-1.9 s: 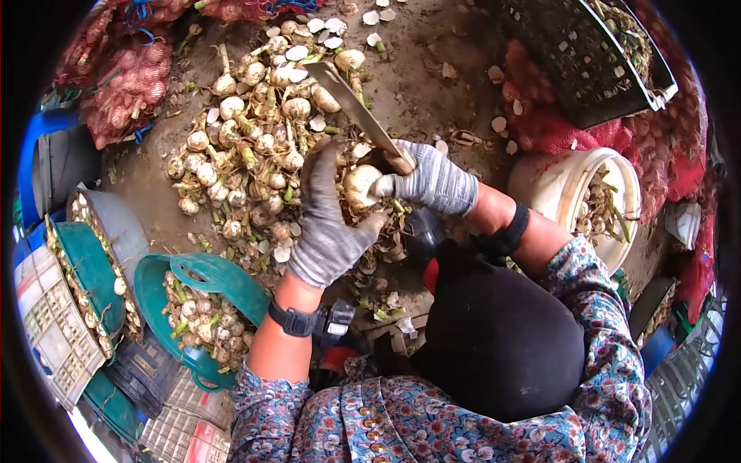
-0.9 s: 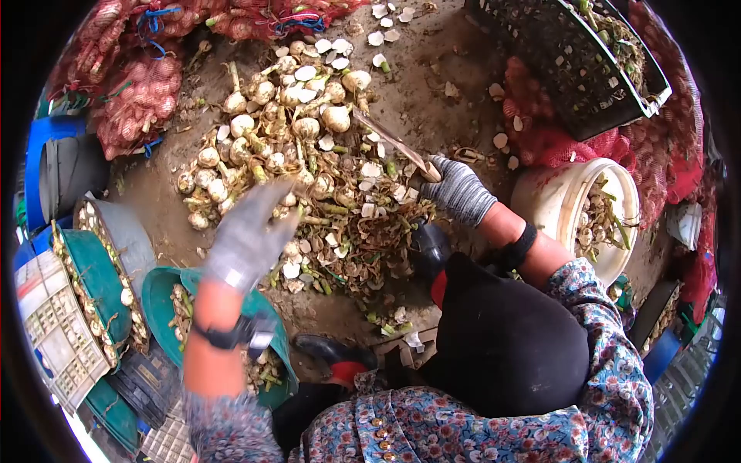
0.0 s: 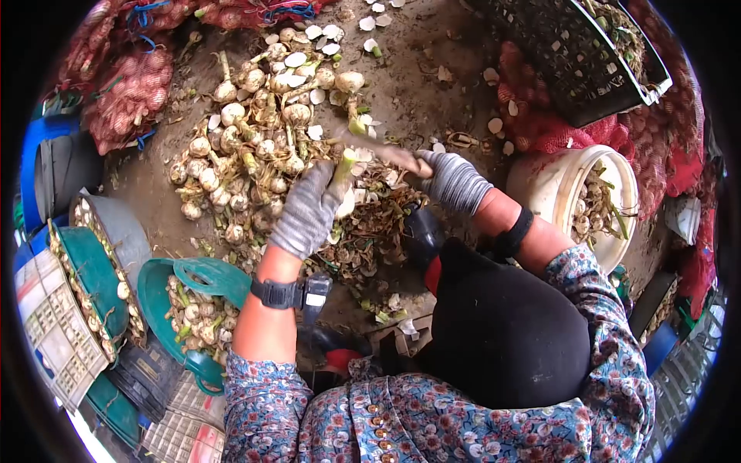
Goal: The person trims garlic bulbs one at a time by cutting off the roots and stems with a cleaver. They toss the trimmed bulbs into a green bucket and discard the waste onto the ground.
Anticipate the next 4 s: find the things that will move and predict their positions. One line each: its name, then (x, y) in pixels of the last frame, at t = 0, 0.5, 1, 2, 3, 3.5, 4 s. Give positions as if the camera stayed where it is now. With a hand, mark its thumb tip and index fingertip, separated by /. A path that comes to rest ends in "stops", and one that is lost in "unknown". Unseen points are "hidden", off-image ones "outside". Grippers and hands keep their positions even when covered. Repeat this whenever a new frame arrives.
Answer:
metal cleaver: (380, 150) (377, 87) (338, 187) (391, 118) (409, 74) (337, 145) (340, 211)
garlic bulb: (340, 199) (339, 175) (336, 156) (258, 280) hidden hidden hidden
garlic bulb: (348, 82) (348, 82) (348, 82) (348, 82) (378, 120) (334, 164) (344, 163)
left hand: (342, 187)/(344, 169) (356, 207)/(332, 154) (344, 186)/(338, 154) (291, 312)/(254, 261) (368, 159)/(361, 137) (364, 182)/(352, 147) (359, 203)/(350, 169)
right hand: (410, 181)/(412, 161) (376, 141)/(384, 164) (404, 193)/(392, 170) (431, 156)/(431, 138) (397, 124)/(403, 123) (381, 186)/(384, 159) (409, 208)/(396, 185)

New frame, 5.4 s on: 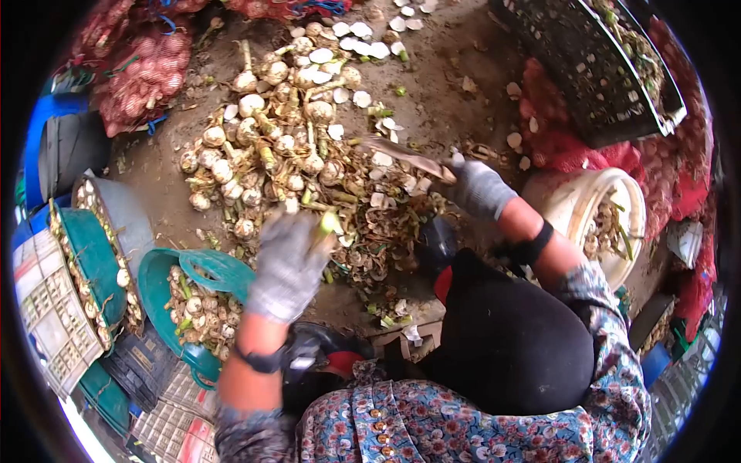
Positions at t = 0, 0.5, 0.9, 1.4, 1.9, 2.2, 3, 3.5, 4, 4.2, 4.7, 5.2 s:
metal cleaver: (403, 156) (406, 133) (409, 129) (347, 200) (341, 215) (351, 224) (348, 187) (407, 161) (413, 138) (405, 157) (416, 160) (390, 119)
garlic bulb: (320, 112) (320, 112) (320, 112) (334, 144) (351, 180) (361, 187) (380, 217) (305, 258) hidden hidden hidden hidden
garlic bulb: hidden hidden hidden hidden hidden hidden hidden (381, 174) (378, 189) (376, 196) (372, 214) (380, 187)
left hand: (319, 253)/(318, 234) (314, 153)/(289, 132) (342, 121)/(305, 101) (354, 193)/(338, 156) (355, 216)/(348, 189) (373, 218)/(352, 173) (372, 182)/(385, 184) (316, 268)/(312, 252) (382, 191)/(390, 178) (396, 173)/(400, 160) (385, 203)/(384, 193) (405, 206)/(387, 166)
right hand: (434, 188)/(438, 170) (427, 176)/(435, 158) (429, 171)/(437, 150) (417, 212)/(410, 191) (414, 213)/(400, 201) (419, 213)/(405, 199) (398, 226)/(395, 186) (433, 197)/(440, 180) (434, 184)/(443, 166) (437, 196)/(444, 179) (430, 203)/(436, 186) (400, 171)/(414, 190)

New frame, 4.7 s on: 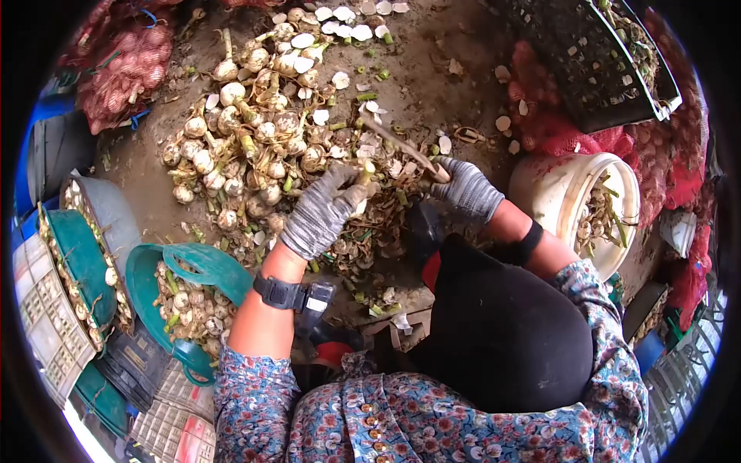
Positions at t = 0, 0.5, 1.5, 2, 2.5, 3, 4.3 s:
metal cleaver: (399, 142) (371, 100) (345, 221) (395, 137) (394, 122) (388, 146) (389, 99)
garlic bulb: (354, 199) (361, 170) (350, 179) (340, 220) (207, 319) hidden hidden
garlic bulb: (313, 159) (313, 159) (313, 159) (313, 159) (313, 159) hidden (368, 157)
left hand: (367, 187)/(366, 177) (386, 189)/(368, 148) (326, 158)/(360, 157) (360, 226)/(341, 188) (226, 309)/(214, 295) (327, 159)/(330, 151) (392, 179)/(366, 131)
right hand: (415, 187)/(421, 169) (381, 153)/(398, 173) (423, 212)/(410, 196) (427, 163)/(425, 144) (421, 163)/(430, 141) (424, 177)/(430, 159) (396, 150)/(404, 159)

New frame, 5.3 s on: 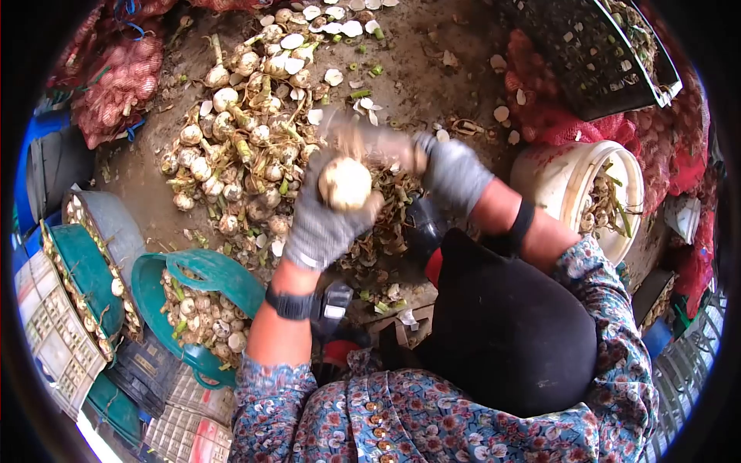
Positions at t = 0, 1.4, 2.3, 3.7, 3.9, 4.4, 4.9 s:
metal cleaver: (368, 141) (347, 175) (393, 123) (407, 119) (400, 129) (365, 151) (342, 175)
garlic bulb: hidden (321, 151) (280, 133) hidden hidden hidden hidden
garlic bulb: hidden hidden hidden (336, 166) (337, 171) (339, 184) (355, 173)
left hand: (375, 214)/(353, 173) (336, 171)/(329, 142) (297, 139)/(289, 122) (316, 148)/(309, 140) (340, 176)/(324, 153) (344, 169)/(344, 155) (338, 182)/(335, 157)
right hand: (422, 175)/(419, 161) (408, 187)/(399, 165) (417, 166)/(427, 150) (420, 165)/(431, 154) (419, 172)/(429, 155) (408, 182)/(407, 166) (407, 193)/(405, 171)

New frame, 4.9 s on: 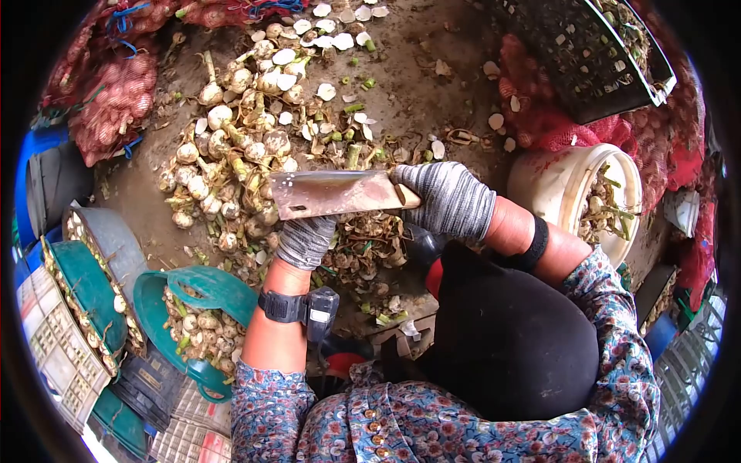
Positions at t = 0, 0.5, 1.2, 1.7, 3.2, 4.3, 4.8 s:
metal cleaver: (337, 193) (357, 110) (331, 215) (341, 220) (352, 161) (339, 218) (352, 150)
garlic bulb: (350, 191) (368, 179) (325, 179) (336, 188) hidden hidden hidden
garlic bulb: (277, 142) (277, 142) (277, 142) (277, 142) hidden (337, 183) (322, 215)
left hand: (334, 200)/(330, 174) (372, 200)/(359, 171) (314, 206)/(335, 185) (352, 221)/(345, 193) (322, 135)/(322, 134) (362, 200)/(324, 163) (359, 223)/(302, 185)
right hand: (402, 210)/(399, 187) (377, 175)/(391, 163) (397, 218)/(390, 195) (402, 208)/(392, 193) (400, 190)/(396, 164) (402, 202)/(390, 185) (409, 178)/(401, 160)

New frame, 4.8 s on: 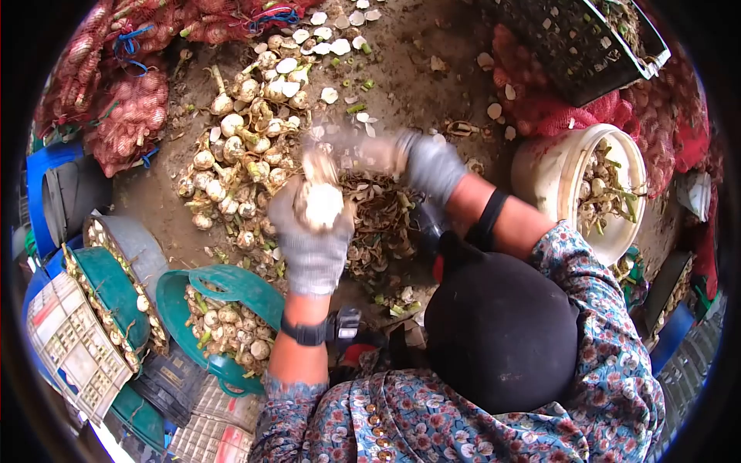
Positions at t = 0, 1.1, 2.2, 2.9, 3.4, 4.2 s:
metal cleaver: (353, 148) (321, 198) (366, 137) (362, 130) (339, 129) (345, 217)
garlic bulb: hidden hidden hidden (317, 178) (361, 181) (346, 181)
left hand: (357, 212)/(303, 180) (331, 200)/(323, 185) (336, 161)/(312, 151) (321, 179)/(323, 168) (362, 195)/(365, 159) (352, 216)/(341, 178)
right hand: (408, 170)/(400, 154) (379, 200)/(378, 183) (397, 172)/(407, 157) (397, 171)/(396, 147) (367, 182)/(374, 158) (408, 209)/(391, 189)

